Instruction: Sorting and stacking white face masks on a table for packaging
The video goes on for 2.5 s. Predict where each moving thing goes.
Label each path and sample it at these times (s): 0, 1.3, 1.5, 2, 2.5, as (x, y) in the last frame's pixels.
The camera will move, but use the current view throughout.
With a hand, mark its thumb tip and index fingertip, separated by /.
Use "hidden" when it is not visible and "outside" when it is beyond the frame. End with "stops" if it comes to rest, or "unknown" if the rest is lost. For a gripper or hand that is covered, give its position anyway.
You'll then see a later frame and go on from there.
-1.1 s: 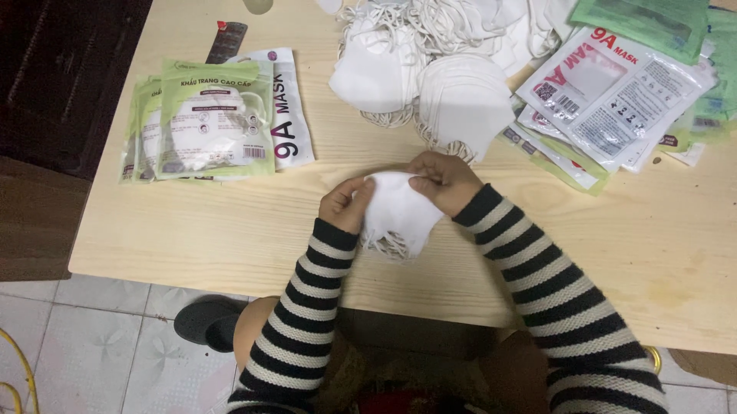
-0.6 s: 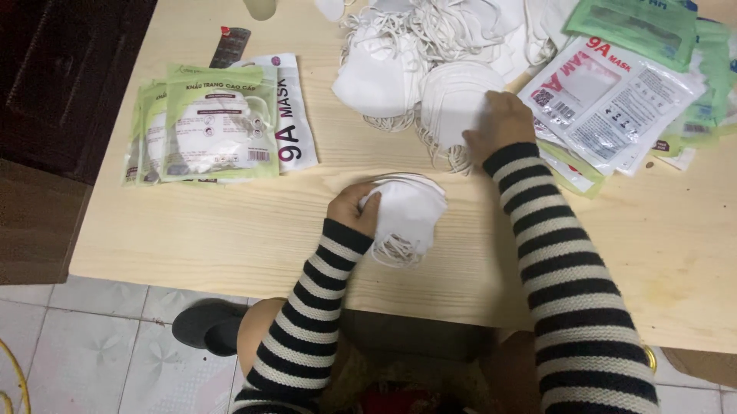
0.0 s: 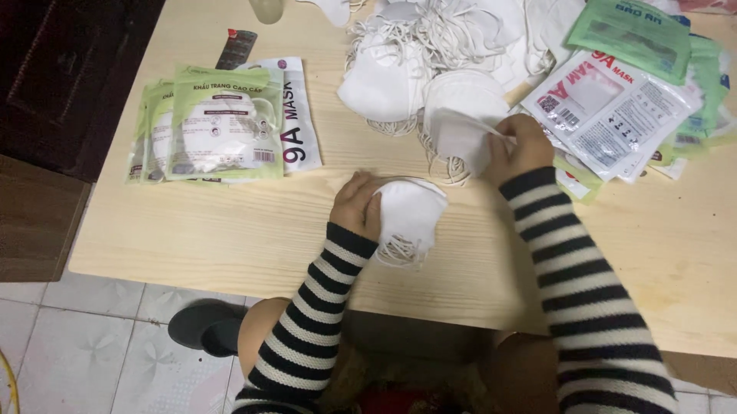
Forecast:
white folded face mask: (464, 139) (423, 219) (418, 213) (416, 218) (407, 215)
left hand: (380, 190)/(385, 186) (386, 190)/(394, 186) (384, 190)/(391, 187) (379, 186)/(389, 184) (384, 198)/(395, 198)
right hand: (493, 137)/(499, 131) (444, 199)/(447, 190) (449, 192)/(453, 184) (440, 198)/(446, 189) (436, 191)/(444, 192)

